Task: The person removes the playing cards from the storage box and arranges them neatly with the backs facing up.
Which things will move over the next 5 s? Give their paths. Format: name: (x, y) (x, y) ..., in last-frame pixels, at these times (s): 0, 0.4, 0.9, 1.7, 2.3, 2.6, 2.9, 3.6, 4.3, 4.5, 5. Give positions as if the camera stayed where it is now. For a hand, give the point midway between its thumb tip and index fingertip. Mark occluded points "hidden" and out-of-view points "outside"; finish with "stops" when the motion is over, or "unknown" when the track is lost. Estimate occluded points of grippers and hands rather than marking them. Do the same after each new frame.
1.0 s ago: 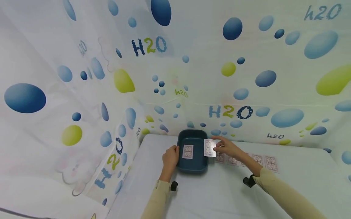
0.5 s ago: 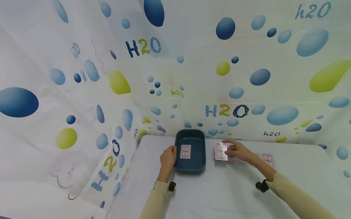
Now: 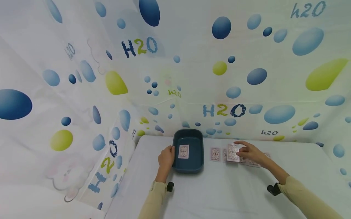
red-backed playing card: (233, 153) (243, 155) (257, 156) (276, 161) (282, 161) stops
right hand: (231, 148) (242, 150) (255, 152) (273, 156) (278, 157) (277, 157) (278, 156) (240, 144) (196, 142) (184, 145) (180, 149)

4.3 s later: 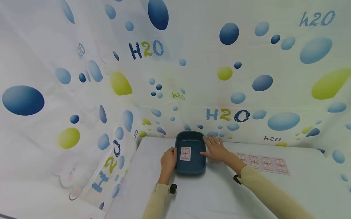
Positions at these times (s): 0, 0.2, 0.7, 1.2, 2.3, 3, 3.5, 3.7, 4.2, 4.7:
red-backed playing card: (185, 153) (185, 153) (185, 153) (185, 153) (211, 153) (233, 157) (246, 158) (252, 160) (266, 162) (278, 166)
right hand: (198, 145) (186, 148) (182, 151) (182, 148) (207, 147) (229, 151) (242, 152) (248, 153) (262, 156) (273, 160)

